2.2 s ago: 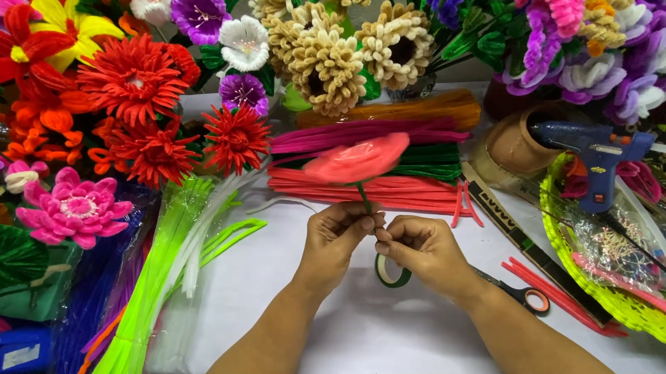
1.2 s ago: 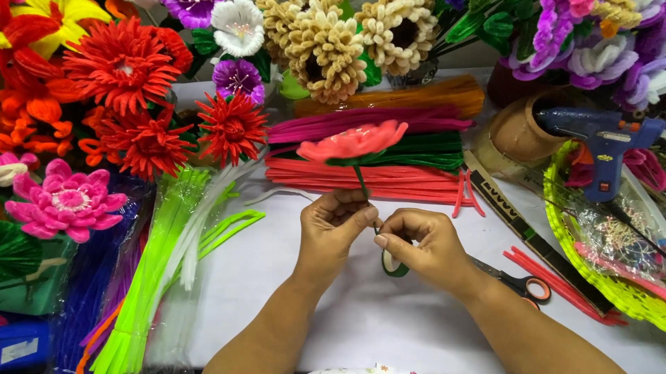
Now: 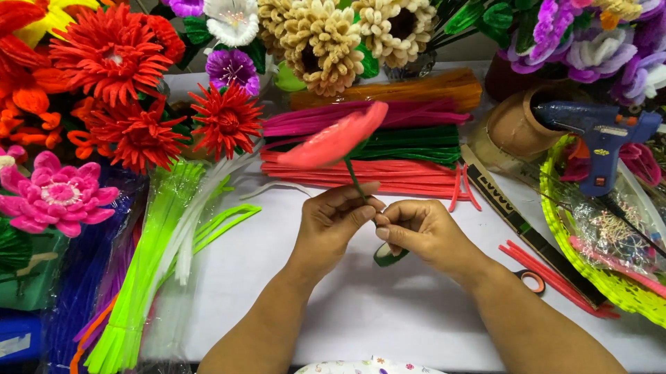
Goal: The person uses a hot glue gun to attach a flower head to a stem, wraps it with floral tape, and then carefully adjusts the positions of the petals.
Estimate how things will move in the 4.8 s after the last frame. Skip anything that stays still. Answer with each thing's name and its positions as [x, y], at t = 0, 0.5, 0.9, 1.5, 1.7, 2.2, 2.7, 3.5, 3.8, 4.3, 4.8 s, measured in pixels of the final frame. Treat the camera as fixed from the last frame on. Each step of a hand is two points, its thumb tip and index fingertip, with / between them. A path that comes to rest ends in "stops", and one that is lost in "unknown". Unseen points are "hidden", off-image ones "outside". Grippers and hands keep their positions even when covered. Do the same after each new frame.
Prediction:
coral pipe-cleaner flower with green stem: [338, 140] [334, 135] [332, 137] [370, 137] [366, 140] [361, 135] [341, 124] [335, 121] [335, 119] [342, 123] [333, 119]
green floral tape roll: [391, 252] [389, 248] [383, 246] [386, 242] [388, 240] [385, 224] [364, 235] [365, 234] [363, 235] stops
black and orange scissors: [521, 279] [521, 279] [521, 279] [521, 279] [521, 279] [521, 279] [521, 279] [510, 303] [447, 324] [363, 287] [372, 282]
left hand: [377, 209]/[377, 188] [375, 208]/[373, 183] [380, 208]/[370, 185] [380, 209]/[380, 195] [378, 208]/[381, 196] [374, 207]/[375, 195] [362, 206]/[360, 199] [349, 203]/[349, 191] [349, 202]/[349, 190] [353, 208]/[352, 200] [345, 205]/[348, 193]
right hand: [377, 233]/[378, 234] [381, 227]/[379, 229] [377, 222]/[379, 226] [381, 220]/[380, 221] [382, 223]/[378, 221] [421, 187]/[420, 176] [539, 313]/[548, 287] [527, 313]/[529, 293] [445, 350]/[425, 317] [389, 279]/[352, 309] [374, 278]/[376, 307]

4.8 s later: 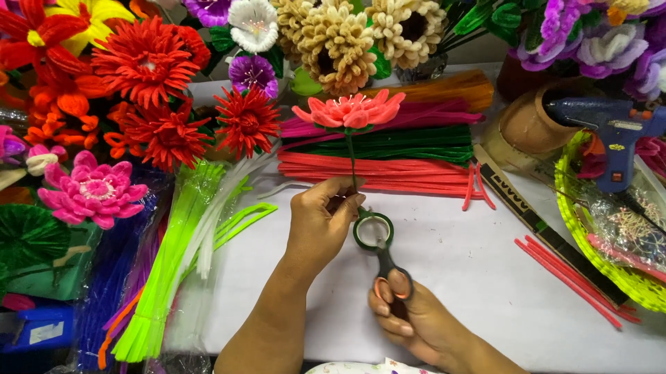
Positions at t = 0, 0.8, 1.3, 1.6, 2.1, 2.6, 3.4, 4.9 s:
coral pipe-cleaner flower with green stem: [349, 116] [349, 117] [304, 125] [306, 133] [316, 137] [294, 157] [325, 129] [324, 132]
black and orange scissors: [386, 265] [510, 253] stops
left hand: [360, 198]/[362, 187] [376, 199]/[378, 183] [371, 188]/[367, 173] [374, 190]/[371, 177] [377, 193]/[380, 173] [361, 183]/[356, 178] [365, 184]/[354, 166] [361, 188]/[366, 174]
right hand: [388, 272]/[390, 301] [404, 251]/[409, 201] [376, 205]/[380, 195] [384, 202]/[382, 198] [381, 203]/[376, 209] [387, 202]/[385, 206] [381, 214]/[383, 213] [376, 226]/[381, 235]

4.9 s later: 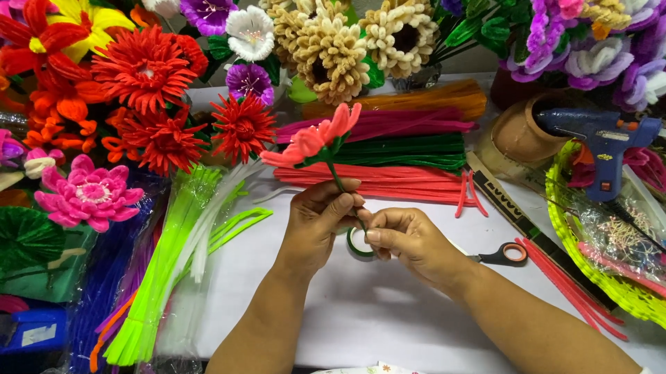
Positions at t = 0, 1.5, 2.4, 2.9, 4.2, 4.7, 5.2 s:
coral pipe-cleaner flower with green stem: [315, 141] [299, 163] [312, 148] [308, 155] [295, 153] [293, 158] [253, 172]
left hand: [352, 197]/[357, 182] [345, 185]/[341, 181] [340, 185]/[342, 184] [347, 187]/[344, 182] [364, 197]/[366, 200] [366, 199]/[368, 201] [342, 194]/[343, 193]
right hand: [366, 233]/[370, 242] [379, 218]/[382, 228] [371, 232]/[373, 235] [382, 219]/[385, 232] [378, 207]/[376, 214] [384, 208]/[381, 214] [595, 164]/[638, 163]

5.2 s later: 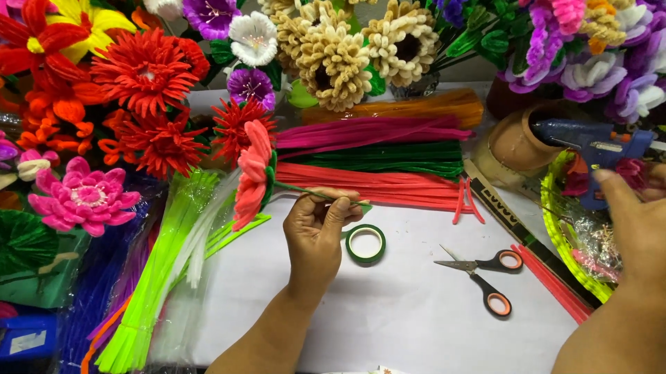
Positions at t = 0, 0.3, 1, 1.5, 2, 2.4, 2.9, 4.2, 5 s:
coral pipe-cleaner flower with green stem: [256, 177] [261, 170] [264, 173] [273, 183] [275, 167] stops
blue hot glue gun: [599, 146] [598, 145] [510, 222] [479, 227] [472, 229] stops
left hand: [345, 199]/[346, 198] [347, 197]/[347, 196] [351, 202]/[351, 200] [360, 207]/[359, 204] stops
right hand: [589, 173]/[629, 172] [587, 170]/[615, 160] [495, 240]/[492, 232] [466, 246]/[471, 253] [458, 248]/[462, 243] [459, 249]/[458, 231] [459, 250]/[459, 236] [457, 251]/[460, 244] [458, 252]/[463, 243]

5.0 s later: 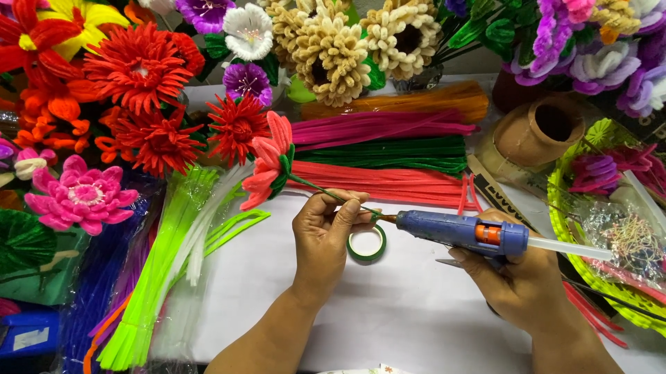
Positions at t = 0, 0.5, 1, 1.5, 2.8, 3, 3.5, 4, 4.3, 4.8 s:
coral pipe-cleaner flower with green stem: [271, 162] [259, 162] [260, 162] [261, 164] [262, 166] [266, 168] [280, 168] [303, 178] [302, 190] [303, 215]
blue hot glue gun: [471, 234] [478, 225] [630, 155] [600, 128] [604, 147] stops
left hand: [356, 202]/[356, 201] [347, 198]/[349, 197] [347, 198]/[349, 197] [347, 199]/[348, 200] [349, 201]/[349, 201] [355, 203]/[355, 204] [365, 208]/[366, 207] [384, 217]/[385, 219] [387, 221]/[389, 223] [396, 232]/[396, 230]
right hand: [458, 252]/[462, 243] [469, 244]/[479, 223] [617, 172]/[636, 175] [585, 141]/[587, 151] [453, 220]/[467, 209] [396, 237]/[411, 197] [402, 241]/[414, 220] [405, 238]/[410, 226] [407, 237]/[411, 227] [414, 237]/[414, 241]

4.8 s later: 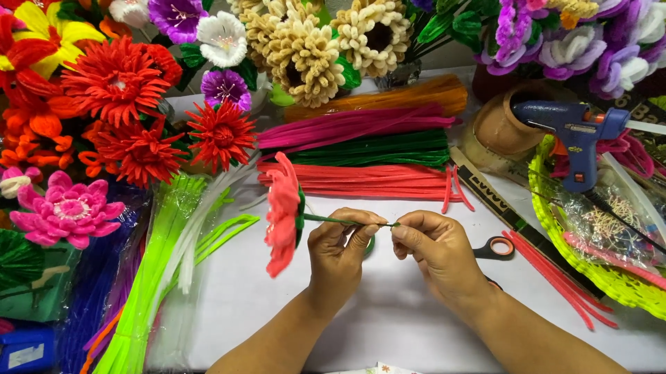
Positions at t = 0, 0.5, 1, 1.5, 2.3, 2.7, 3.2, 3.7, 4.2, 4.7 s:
coral pipe-cleaner flower with green stem: [284, 215] [290, 248] [295, 254] [293, 222] [312, 255] [285, 211] [297, 207] [313, 173] [310, 179] [315, 173]
left hand: [375, 226]/[374, 224] [378, 228]/[383, 226] [382, 229]/[378, 227] [371, 220]/[371, 220] [383, 236]/[383, 233] [364, 215]/[366, 217] [372, 223]/[375, 224] [341, 198]/[341, 198] [338, 204]/[335, 204] [331, 203]/[335, 206]
right hand: [395, 231]/[396, 235] [399, 229]/[400, 236] [403, 227]/[402, 233] [402, 225]/[400, 229] [410, 227]/[404, 230] [407, 226]/[405, 210] [396, 232]/[396, 232] [387, 238]/[392, 246] [380, 246]/[388, 259] [370, 262]/[381, 281]

